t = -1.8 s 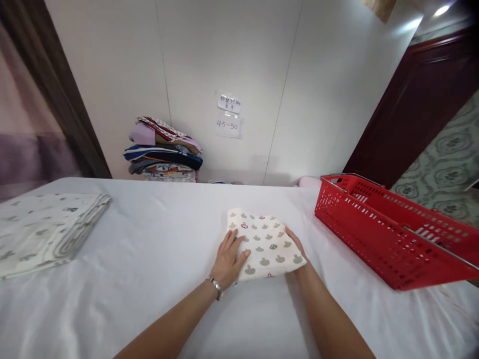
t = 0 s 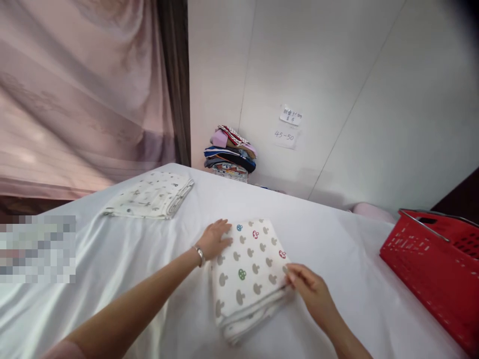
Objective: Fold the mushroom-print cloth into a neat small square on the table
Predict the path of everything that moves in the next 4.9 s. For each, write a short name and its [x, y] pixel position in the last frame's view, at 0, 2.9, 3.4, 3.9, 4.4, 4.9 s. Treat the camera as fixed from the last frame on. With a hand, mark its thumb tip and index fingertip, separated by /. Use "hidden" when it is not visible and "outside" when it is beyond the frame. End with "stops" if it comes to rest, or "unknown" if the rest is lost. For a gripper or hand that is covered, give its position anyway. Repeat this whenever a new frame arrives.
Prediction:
white mushroom-print cloth: [249, 274] [238, 251] [236, 253] [231, 257] [233, 255] [231, 253]
left hand: [231, 241]/[233, 229] [196, 240]/[196, 236] [199, 245]/[198, 235] [234, 300]/[240, 271] [235, 295]/[238, 272] [236, 288]/[239, 271]

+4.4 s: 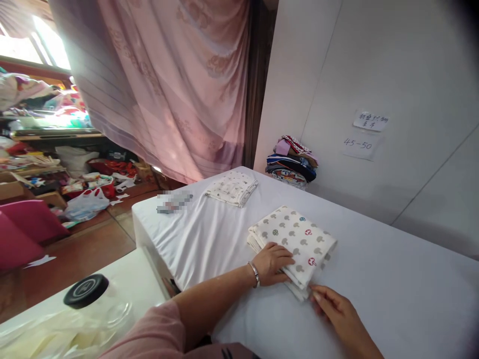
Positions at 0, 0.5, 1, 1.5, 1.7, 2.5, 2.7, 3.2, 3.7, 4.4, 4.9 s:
white mushroom-print cloth: [293, 247] [292, 244] [290, 240] [288, 237] stops
left hand: [294, 282]/[297, 264] [295, 277]/[298, 264] [295, 268]/[297, 262] [303, 272]/[305, 263] [303, 267]/[301, 271] [295, 271]/[307, 267] [295, 277]/[307, 266] [296, 271]/[304, 264] [298, 274]/[304, 264] [299, 273]/[306, 263] [298, 265]/[305, 264]
right hand: [316, 293]/[308, 290] [309, 293]/[305, 272] [310, 277]/[308, 284] [307, 275]/[298, 274] [304, 274]/[298, 273] [304, 278]/[300, 280] [306, 281]/[302, 281] [313, 276]/[308, 282] [307, 278]/[304, 275] [302, 280]/[302, 278] [303, 277]/[305, 284]

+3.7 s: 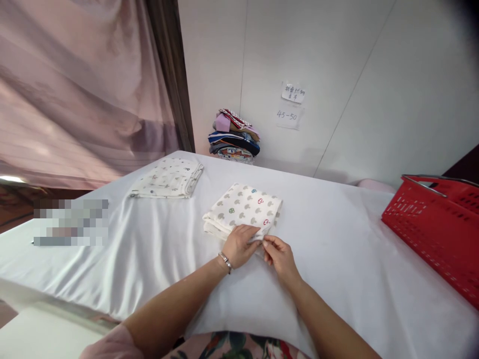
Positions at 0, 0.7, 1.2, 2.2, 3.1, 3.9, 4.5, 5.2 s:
left hand: [257, 241]/[260, 231] [258, 240]/[261, 229] [255, 235]/[261, 231] [254, 241]/[263, 235] [222, 225]/[229, 212] [207, 219]/[212, 213] [204, 223]/[214, 219] [217, 214]/[212, 209]
right hand: [264, 241]/[262, 239] [261, 244]/[260, 243] [261, 242]/[263, 246] [262, 242]/[263, 244] [266, 240]/[270, 228] [269, 239]/[264, 237] [266, 245]/[261, 241] [262, 240]/[257, 239]

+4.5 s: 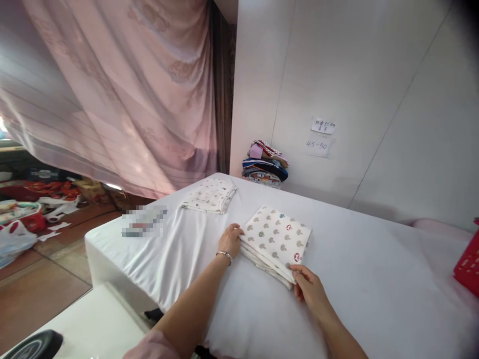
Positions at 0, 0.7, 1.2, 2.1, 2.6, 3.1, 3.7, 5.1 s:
white mushroom-print cloth: [275, 242] [274, 238] [260, 232] [262, 227] [264, 229] stops
left hand: [236, 238]/[244, 235] [247, 232]/[243, 226] [238, 214]/[237, 207] [285, 242]/[287, 228] [292, 227]/[291, 228] stops
right hand: [294, 272]/[289, 268] [291, 266]/[285, 264] [298, 257]/[292, 251] [304, 233]/[296, 227] [302, 235]/[295, 227] [304, 233]/[299, 229] [300, 234]/[297, 233] [296, 236]/[294, 235]

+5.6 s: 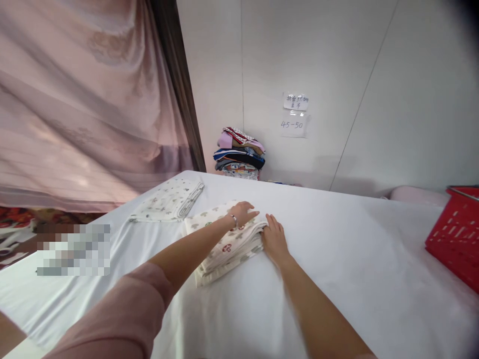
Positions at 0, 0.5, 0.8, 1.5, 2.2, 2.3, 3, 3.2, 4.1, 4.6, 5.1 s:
left hand: [258, 213]/[253, 210] [252, 209]/[253, 208] [253, 209]/[253, 208] [258, 238]/[266, 226] [260, 233]/[264, 228] [262, 234]/[264, 230] [241, 207]/[236, 204] [240, 206]/[235, 205] [242, 200]/[238, 197] [258, 232]/[265, 223] [263, 222]/[261, 218]

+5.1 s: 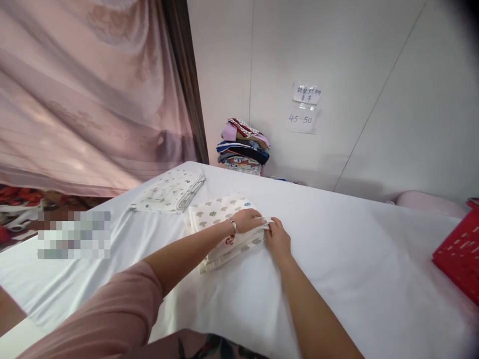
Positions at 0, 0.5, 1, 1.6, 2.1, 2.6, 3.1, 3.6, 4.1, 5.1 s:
left hand: [263, 221]/[261, 217] [254, 213]/[254, 204] [255, 237]/[259, 225] [255, 227]/[253, 229] [251, 215]/[249, 208] [243, 217]/[241, 210] [233, 255]/[239, 235] [235, 247]/[243, 232] [248, 233]/[252, 228] [248, 230]/[249, 226]

